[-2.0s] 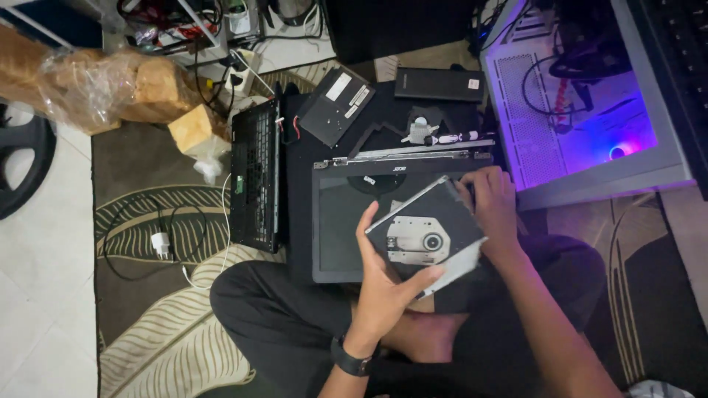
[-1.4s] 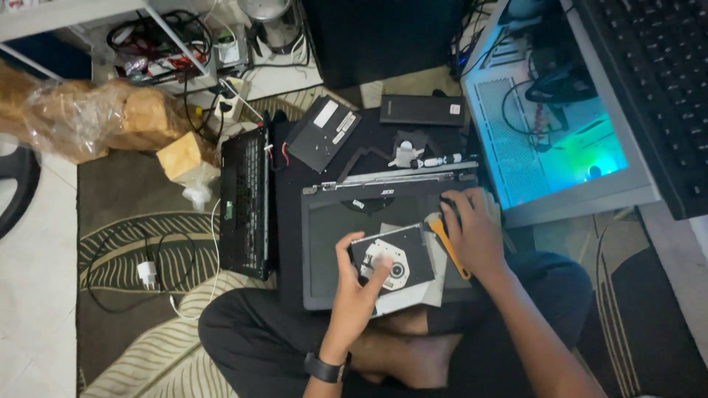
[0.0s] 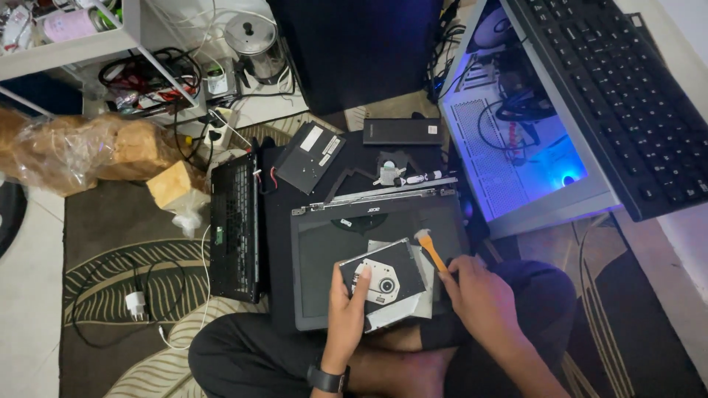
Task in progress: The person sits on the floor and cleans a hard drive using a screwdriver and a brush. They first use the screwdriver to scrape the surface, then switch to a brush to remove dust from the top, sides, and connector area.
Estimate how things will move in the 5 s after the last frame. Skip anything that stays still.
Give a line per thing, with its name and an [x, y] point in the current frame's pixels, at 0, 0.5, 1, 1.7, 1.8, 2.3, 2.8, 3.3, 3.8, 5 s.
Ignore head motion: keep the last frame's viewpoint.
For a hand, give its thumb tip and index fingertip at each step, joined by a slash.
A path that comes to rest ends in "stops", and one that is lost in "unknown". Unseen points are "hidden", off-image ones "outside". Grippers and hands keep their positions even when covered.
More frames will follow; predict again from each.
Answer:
slim black and silver laptop drive: [384, 283] [384, 286] [383, 285] [381, 284] [381, 285] [377, 282] [369, 284] [369, 312] [405, 343] [403, 348]
small orange-handled brush: [434, 254] [441, 258] [438, 257] [391, 307] [408, 298] [415, 269] [404, 329] [407, 343] [404, 327] hidden
left hand: [365, 269]/[361, 253] [366, 271]/[368, 269] [367, 271]/[369, 271] [345, 269]/[366, 265] [345, 269]/[366, 265] [343, 271]/[362, 271] [328, 277]/[322, 268] [310, 303]/[362, 268] [363, 313]/[397, 297] [410, 361]/[418, 348]
right hand: [443, 277]/[454, 273] [448, 284]/[460, 284] [438, 283]/[443, 263] [395, 321]/[383, 309] [406, 308]/[395, 294] [423, 279]/[408, 279] [422, 329]/[411, 331] [409, 352]/[395, 339] [411, 340]/[392, 330] [456, 347]/[457, 352]

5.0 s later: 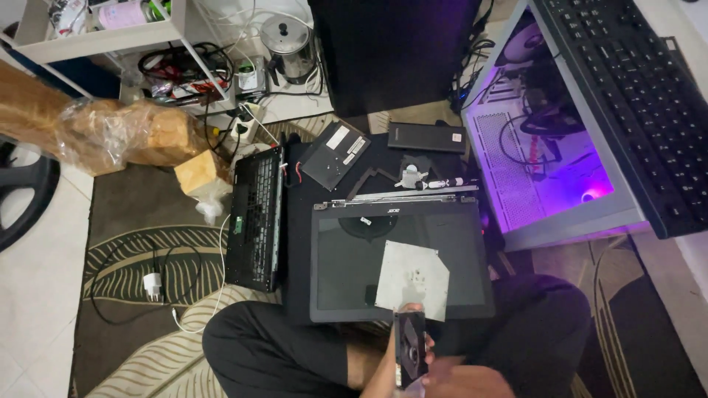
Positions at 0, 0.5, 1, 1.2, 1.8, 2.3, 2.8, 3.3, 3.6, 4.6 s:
slim black and silver laptop drive: [410, 352] [409, 359] [409, 353] [389, 330] [395, 295] stops
small orange-handled brush: hidden [432, 355] [488, 290] [481, 308] [462, 303] [462, 305] [458, 302] stops
left hand: [417, 365]/[425, 353] [394, 313]/[414, 309] [379, 312]/[412, 301] [352, 306]/[379, 272] [372, 266]/[380, 237] [370, 267]/[381, 237] [372, 266]/[379, 237] [371, 265]/[373, 237] stops
right hand: [463, 356]/[464, 360] [434, 370]/[425, 358] [498, 306]/[481, 280] [480, 320]/[464, 317] [419, 321]/[446, 327] [418, 325]/[447, 327] [419, 324]/[446, 328] [417, 324]/[444, 326] [416, 325]/[435, 325] [418, 322]/[443, 324]

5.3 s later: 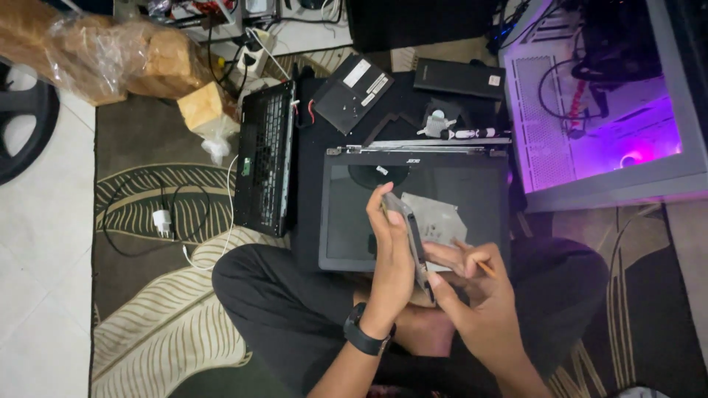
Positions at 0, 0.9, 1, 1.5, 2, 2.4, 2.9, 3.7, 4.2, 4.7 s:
slim black and silver laptop drive: [412, 245] [414, 244] [415, 246] [414, 246] [428, 236] [430, 237] [427, 239] [429, 240] [427, 241] [425, 245]
small orange-handled brush: [475, 259] [478, 259] [476, 259] [475, 260] [495, 255] [497, 259] [492, 257] [493, 257] [494, 259] [489, 255]
left hand: [392, 217]/[392, 186] [394, 214]/[395, 186] [395, 215]/[395, 187] [394, 215]/[394, 188] [407, 204]/[405, 176] [409, 203]/[408, 176] [405, 207]/[401, 179] [407, 208]/[399, 181] [405, 210]/[399, 182] [404, 210]/[404, 186]
right hand: [433, 278]/[463, 281] [437, 276]/[440, 260] [436, 276]/[459, 280] [435, 278]/[445, 278] [451, 274]/[485, 277] [452, 275]/[487, 282] [451, 274]/[480, 283] [449, 275]/[487, 279] [450, 273]/[460, 276] [446, 276]/[477, 277]

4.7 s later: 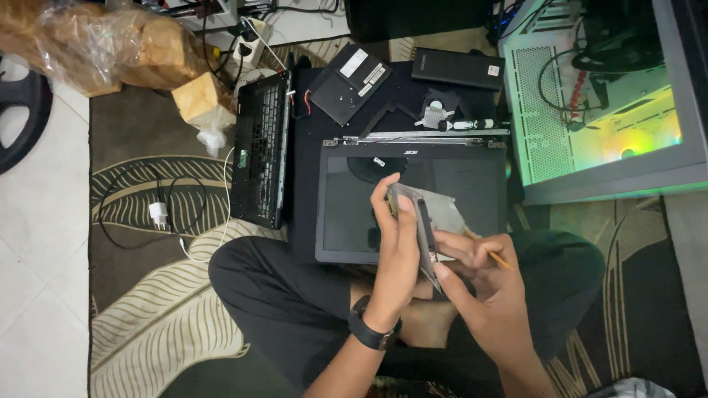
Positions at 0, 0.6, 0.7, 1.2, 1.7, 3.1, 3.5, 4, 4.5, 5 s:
slim black and silver laptop drive: [423, 238] [406, 274] [404, 278] [412, 279] [394, 274] [427, 289] [414, 282] [402, 282] [405, 298] [392, 276]
small orange-handled brush: [487, 249] [435, 282] [439, 266] [426, 280] [457, 277] [431, 297] [417, 295] [487, 290] [462, 277] [502, 272]
left hand: [402, 203]/[402, 178] [365, 231]/[429, 222] [362, 238]/[425, 228] [404, 310]/[377, 249] [358, 245]/[409, 224] [404, 297]/[405, 251] [389, 290]/[391, 242] [362, 244]/[392, 244] [403, 284]/[396, 263] [360, 254]/[369, 238]
right hand: [443, 270]/[474, 271] [455, 286]/[424, 274] [447, 272]/[429, 263] [438, 278]/[428, 293] [476, 283]/[453, 290] [436, 296]/[425, 298] [426, 305]/[416, 304] [511, 290]/[475, 284] [483, 276]/[454, 285] [526, 272]/[492, 268]

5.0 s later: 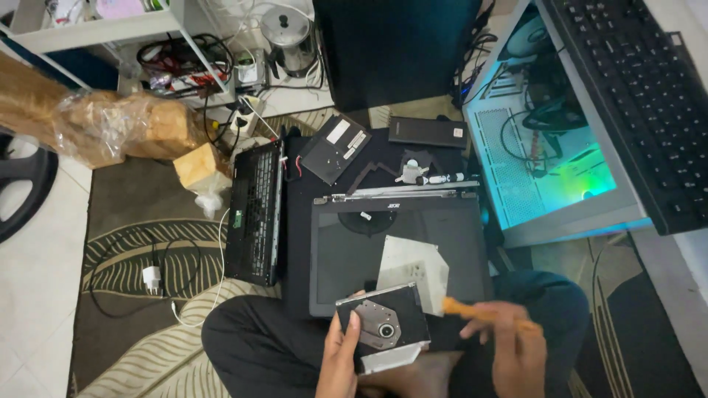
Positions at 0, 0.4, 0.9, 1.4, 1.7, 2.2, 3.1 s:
slim black and silver laptop drive: [384, 327] [397, 313] [408, 325] [414, 325] [404, 337] [424, 347] [393, 343]
small orange-handled brush: [487, 315] [491, 339] [506, 305] [469, 335] [456, 334] [447, 336] [433, 333]
left hand: [352, 307]/[360, 291] [346, 304]/[362, 293] [392, 338]/[367, 306] [406, 334]/[376, 288] [392, 331]/[397, 289] [385, 334]/[422, 299] [341, 324]/[386, 287]
right hand: [507, 314]/[478, 312] [502, 342]/[477, 333] [512, 322]/[492, 315] [444, 349]/[445, 352] [450, 346]/[438, 342] [458, 324]/[448, 333] [439, 324]/[426, 330]

